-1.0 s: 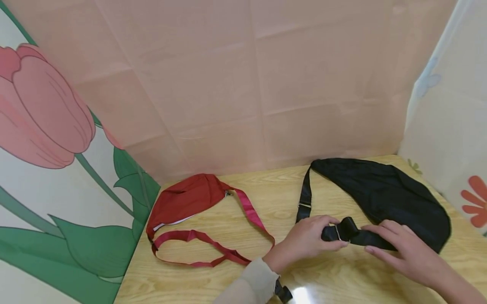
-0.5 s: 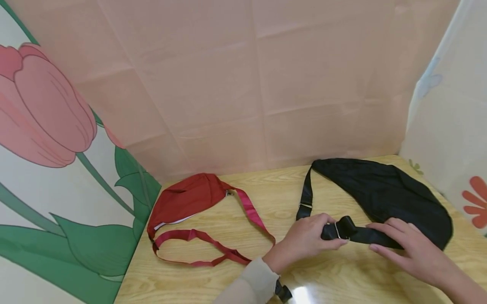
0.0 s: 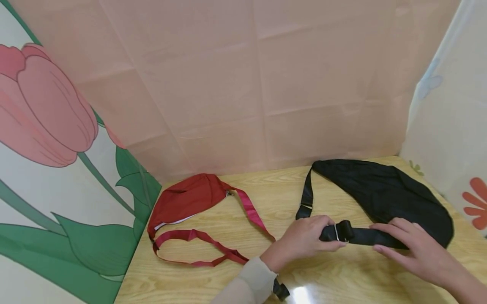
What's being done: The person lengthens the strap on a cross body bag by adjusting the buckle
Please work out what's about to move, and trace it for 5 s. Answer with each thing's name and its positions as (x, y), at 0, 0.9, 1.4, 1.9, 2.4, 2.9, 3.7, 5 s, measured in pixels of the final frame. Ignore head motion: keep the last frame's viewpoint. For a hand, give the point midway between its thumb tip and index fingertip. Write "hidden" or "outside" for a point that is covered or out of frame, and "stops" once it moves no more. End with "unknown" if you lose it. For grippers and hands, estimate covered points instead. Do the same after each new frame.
left hand: (349, 237) (342, 237) (334, 238) (328, 247) (315, 256) (313, 269) (310, 224) unknown
right hand: (381, 241) (385, 242) (392, 243) (394, 251) (401, 263) (399, 273) (373, 192) unknown

